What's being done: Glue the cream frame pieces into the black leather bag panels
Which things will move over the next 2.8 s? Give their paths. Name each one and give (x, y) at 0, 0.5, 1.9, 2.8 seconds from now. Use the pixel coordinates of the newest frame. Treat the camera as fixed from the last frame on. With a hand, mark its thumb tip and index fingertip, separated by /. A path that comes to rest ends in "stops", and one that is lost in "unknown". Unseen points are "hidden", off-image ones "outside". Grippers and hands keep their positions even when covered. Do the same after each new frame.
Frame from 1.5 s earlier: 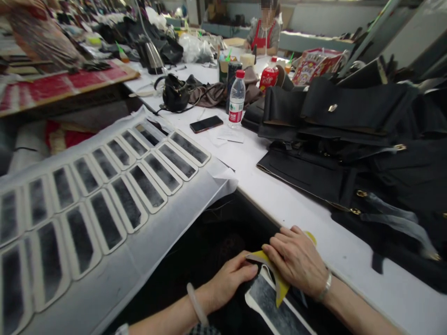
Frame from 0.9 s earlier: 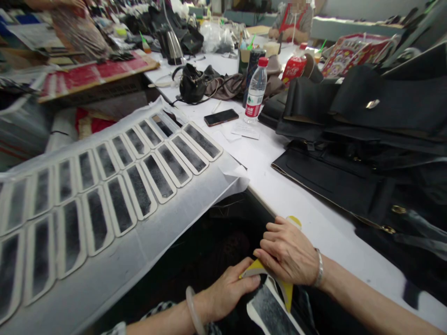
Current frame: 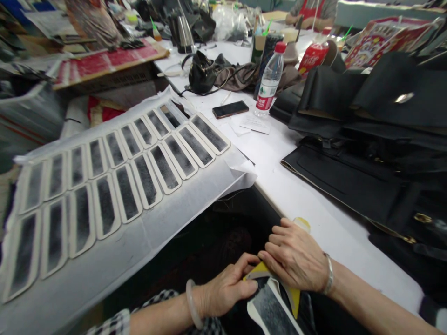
black leather bag with cream-edged base: (275, 314) (277, 317) (292, 332) outside
thin wooden stick: hidden hidden (304, 286) (288, 269)
left hand: (258, 286)/(265, 267) (258, 284)/(272, 263) (270, 281)/(277, 277) (271, 282)/(279, 288)
right hand: (262, 254)/(276, 262) (263, 253)/(277, 263) (303, 286)/(287, 254) (278, 285)/(273, 275)

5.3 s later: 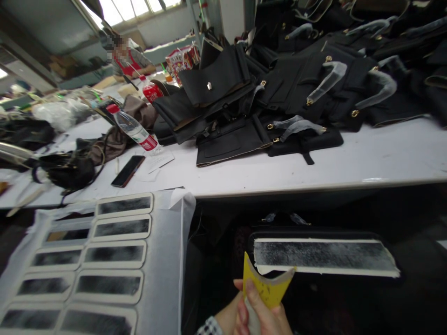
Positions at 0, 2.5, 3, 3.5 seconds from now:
black leather bag with cream-edged base: (323, 258) (318, 248) (312, 255) (305, 256)

